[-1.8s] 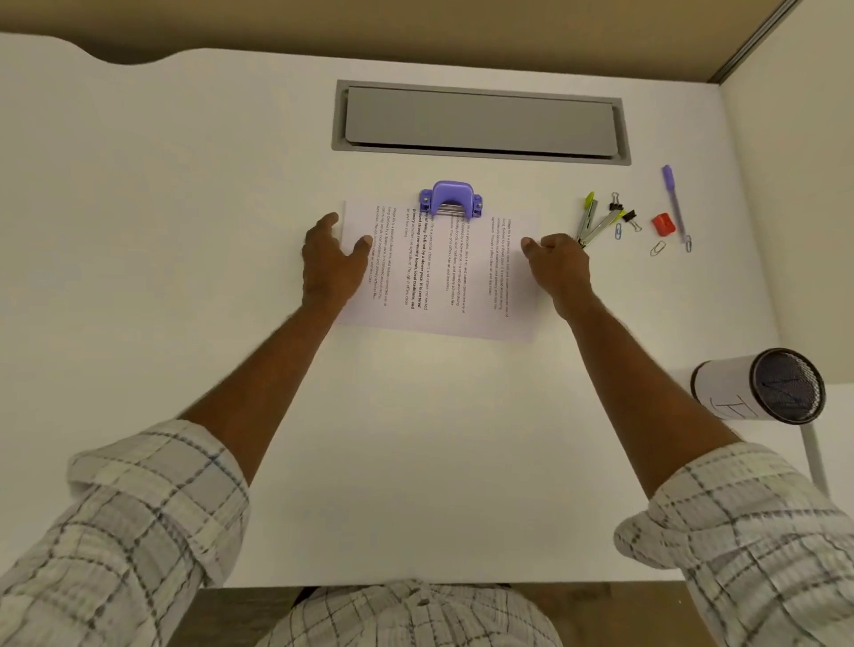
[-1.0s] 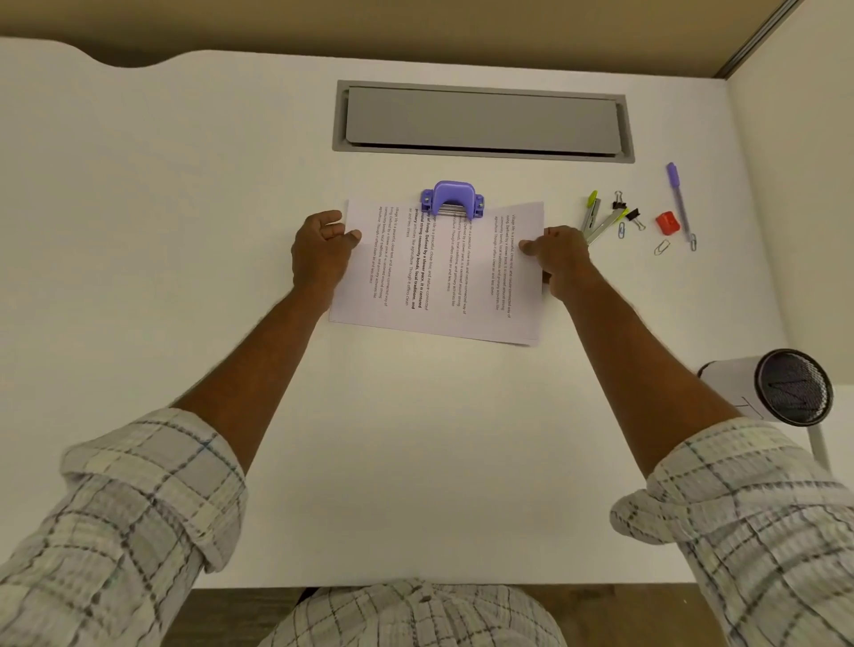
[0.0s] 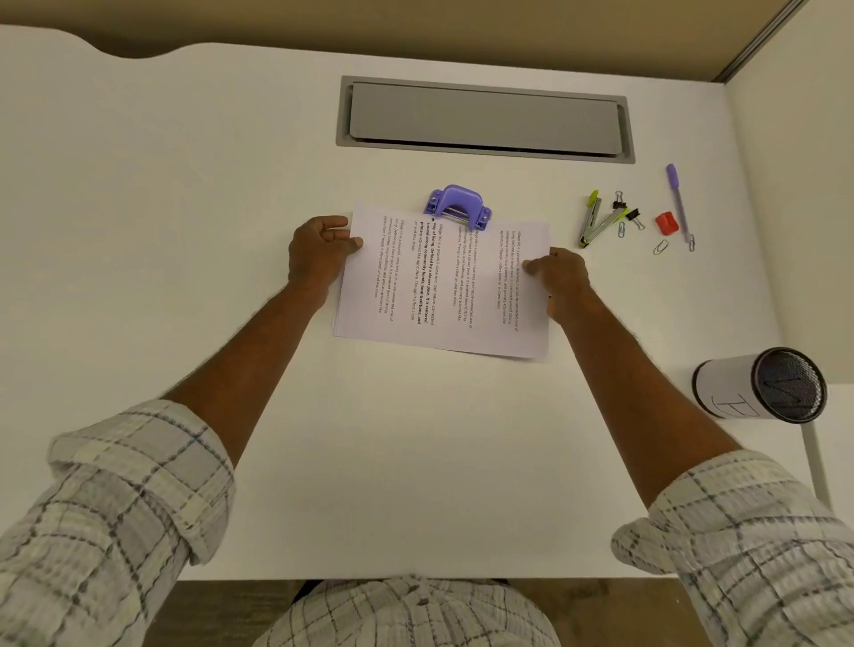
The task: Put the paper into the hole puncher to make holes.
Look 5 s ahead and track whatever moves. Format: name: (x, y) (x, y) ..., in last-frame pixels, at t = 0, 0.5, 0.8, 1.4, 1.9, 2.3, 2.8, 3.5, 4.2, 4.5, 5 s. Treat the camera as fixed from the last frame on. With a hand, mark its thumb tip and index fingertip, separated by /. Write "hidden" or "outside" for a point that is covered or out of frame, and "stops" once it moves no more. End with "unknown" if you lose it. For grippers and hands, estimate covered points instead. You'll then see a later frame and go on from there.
stack of printed paper sheets: (446, 283) (442, 281) (438, 282) (439, 287) (436, 305) (437, 308) (430, 320) (430, 355) (449, 320) (465, 309) (479, 297)
left hand: (361, 241)/(343, 224) (362, 240)/(346, 215) (362, 234)/(349, 208) (374, 243)/(354, 206) (367, 264)/(350, 224) (364, 268)/(342, 229) (352, 303)/(337, 273) (332, 399)/(341, 378) (350, 336)/(362, 309) (366, 338)/(358, 293) (400, 316)/(419, 283)
right hand: (525, 266)/(527, 260) (527, 264)/(538, 249) (527, 251)/(551, 216) (475, 233)/(465, 195) (469, 232)/(465, 196) (474, 223)/(464, 190) (504, 370)/(505, 371) (470, 398)/(477, 368) (517, 393)/(514, 377) (552, 384)/(560, 355) (575, 340)/(572, 308)

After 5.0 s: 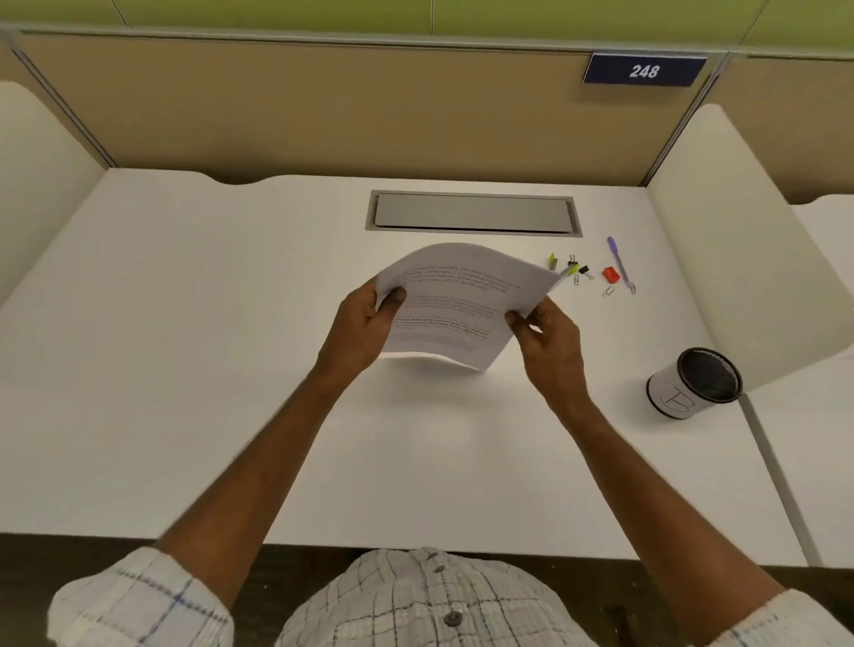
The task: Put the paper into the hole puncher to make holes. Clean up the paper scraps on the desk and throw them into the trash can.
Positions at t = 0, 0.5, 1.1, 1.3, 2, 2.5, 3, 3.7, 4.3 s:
stack of printed paper sheets: (456, 302) (458, 297) (357, 252) (307, 302) (283, 360) (272, 353) (253, 356) stops
left hand: (399, 291)/(411, 276) (410, 309)/(415, 299) (275, 247)/(274, 237) (226, 268)/(225, 256) (208, 326)/(214, 321) (237, 337)/(239, 324) (354, 399)/(344, 365) (355, 396)/(339, 361) (355, 396)/(339, 361)
right hand: (515, 315)/(512, 296) (517, 323)/(508, 307) (401, 267)/(396, 257) (332, 296)/(335, 289) (296, 338)/(302, 335) (332, 369)/(339, 354) (423, 426)/(451, 391) (373, 362)/(368, 334) (456, 365)/(447, 343)

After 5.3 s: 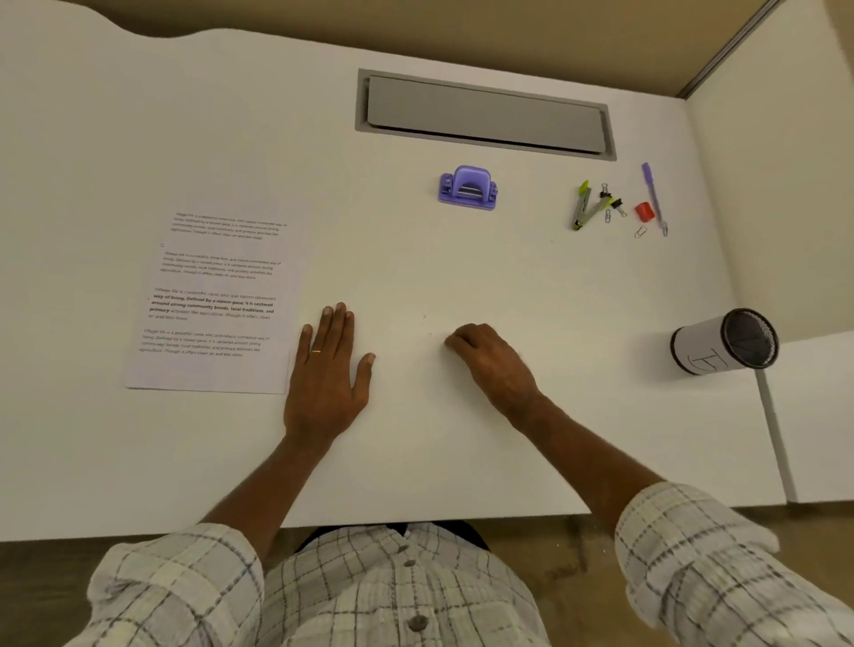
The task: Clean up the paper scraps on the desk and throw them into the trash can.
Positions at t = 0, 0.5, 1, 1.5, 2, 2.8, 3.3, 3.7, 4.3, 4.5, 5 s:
pinch of tiny paper scraps: (446, 339) (471, 303) (766, 295) (772, 343) hidden hidden hidden hidden hidden hidden hidden
right hand: (459, 350)/(449, 342) (473, 310)/(471, 302) (765, 302)/(766, 293) (778, 339)/(779, 332) (652, 348)/(637, 339) (449, 339)/(475, 301) (484, 345)/(472, 314) (460, 354)/(449, 323) (456, 368)/(437, 343) (470, 349)/(454, 329) (651, 315)/(654, 309)

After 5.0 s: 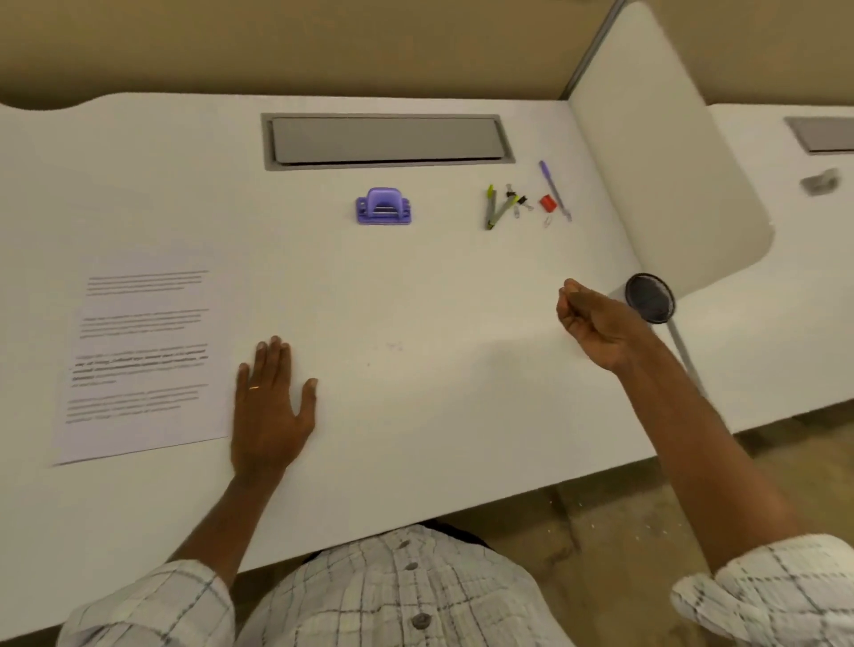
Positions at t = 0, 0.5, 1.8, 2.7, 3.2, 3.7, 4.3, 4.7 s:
pinch of tiny paper scraps: (394, 345) (394, 345) (394, 345) (403, 348) (408, 349) (393, 364) (462, 298) hidden
right hand: (565, 293)/(566, 287) (691, 291)/(683, 282) (379, 418)/(378, 378) (434, 361)/(409, 321) (422, 360)/(412, 338) (401, 368)/(397, 363) (462, 298)/(459, 295) (655, 273)/(649, 277)

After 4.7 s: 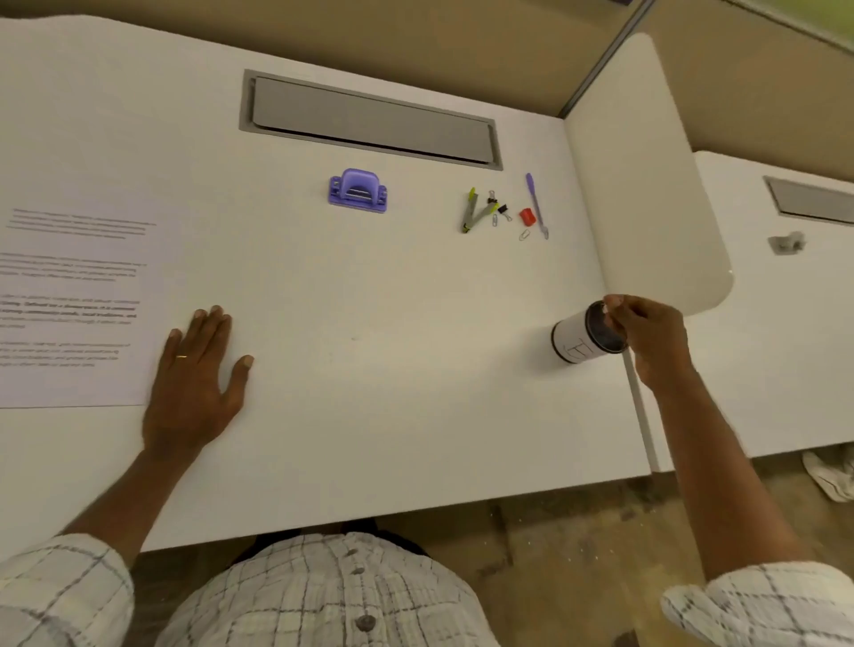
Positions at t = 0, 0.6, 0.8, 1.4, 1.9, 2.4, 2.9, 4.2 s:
pinch of tiny paper scraps: (355, 339) (355, 339) (355, 339) (355, 339) (355, 339) (356, 338) (395, 294) hidden
right hand: (610, 302)/(605, 305) (633, 321)/(624, 310) (590, 303)/(585, 300) (339, 389)/(343, 346) (397, 335)/(386, 304) (367, 342)/(358, 334) (394, 302)/(389, 299) (631, 321)/(633, 316)

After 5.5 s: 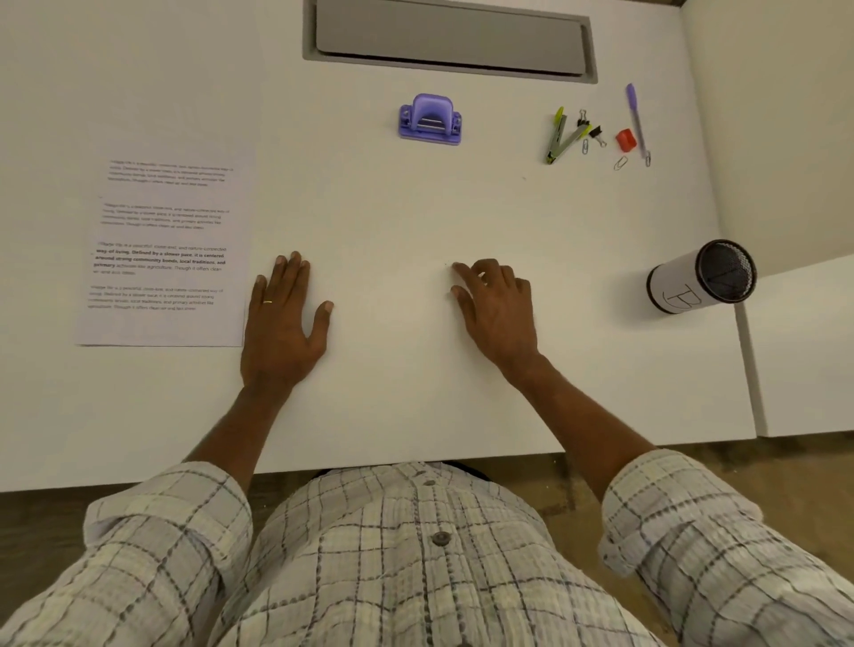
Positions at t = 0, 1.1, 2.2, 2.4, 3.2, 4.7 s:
right hand: (462, 286)/(465, 266) (465, 265)/(462, 250) (440, 259)/(441, 264) (446, 256)/(446, 263) (693, 225)/(680, 226) (435, 294)/(449, 248)

